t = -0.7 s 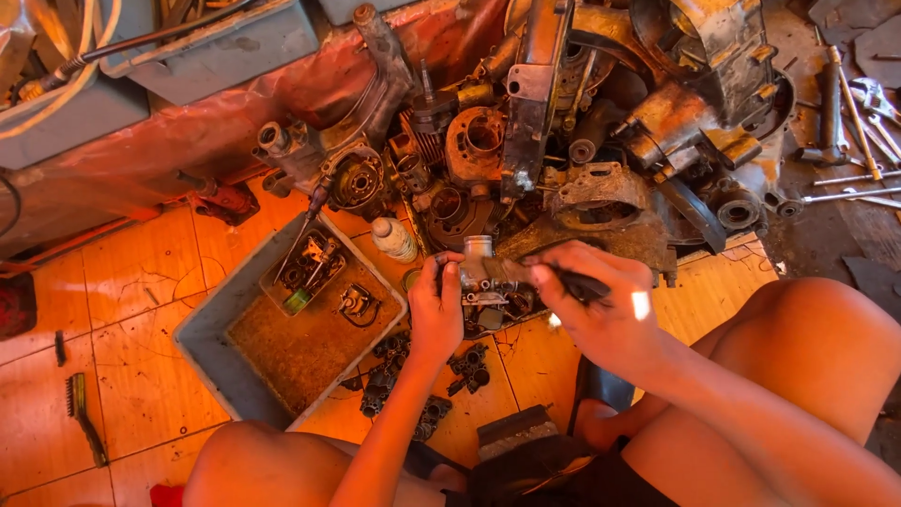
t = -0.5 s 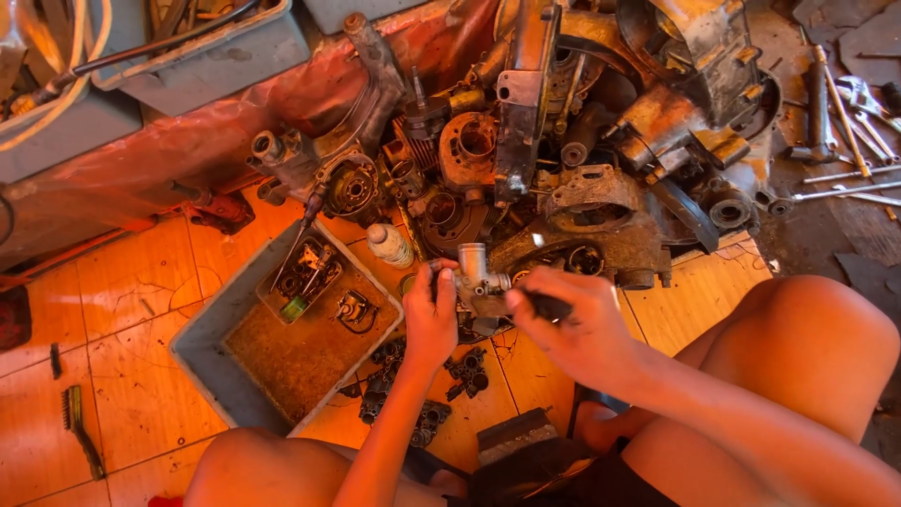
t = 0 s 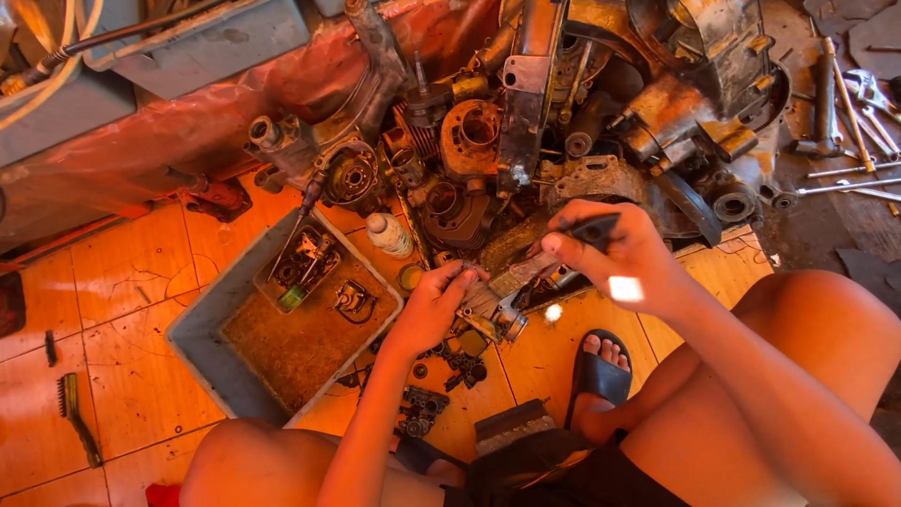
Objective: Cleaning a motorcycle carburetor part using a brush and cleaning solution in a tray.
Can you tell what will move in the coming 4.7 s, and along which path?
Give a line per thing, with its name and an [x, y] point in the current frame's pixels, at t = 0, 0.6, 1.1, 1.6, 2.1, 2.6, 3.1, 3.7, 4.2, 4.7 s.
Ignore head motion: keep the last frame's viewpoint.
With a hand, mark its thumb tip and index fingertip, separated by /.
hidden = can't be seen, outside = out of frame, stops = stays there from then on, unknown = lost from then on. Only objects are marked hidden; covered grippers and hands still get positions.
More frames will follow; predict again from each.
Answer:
metal carburetor body: [491, 313] [490, 328] [483, 335] [486, 324] [489, 317] [489, 318] [472, 307] [464, 307] [472, 299] [469, 294]
dark-handled paintbrush: [543, 259] [548, 258] [534, 271] [546, 255] [544, 259] [532, 242] [545, 221] [539, 244] [549, 229] [532, 249]
left hand: [463, 273]/[487, 287] [461, 280]/[481, 281] [466, 282]/[489, 289] [460, 282]/[477, 285] [485, 320]/[483, 287] [480, 320]/[483, 292] [455, 293]/[458, 284] [446, 289]/[457, 293] [450, 291]/[454, 293] [457, 285]/[461, 280]
right hand: [548, 241]/[551, 260] [571, 235]/[563, 238] [544, 266]/[541, 270] [571, 240]/[569, 238] [551, 252]/[544, 241] [528, 230]/[528, 238] [553, 204]/[549, 205] [548, 231]/[547, 237] [560, 202]/[558, 209] [537, 232]/[537, 237]

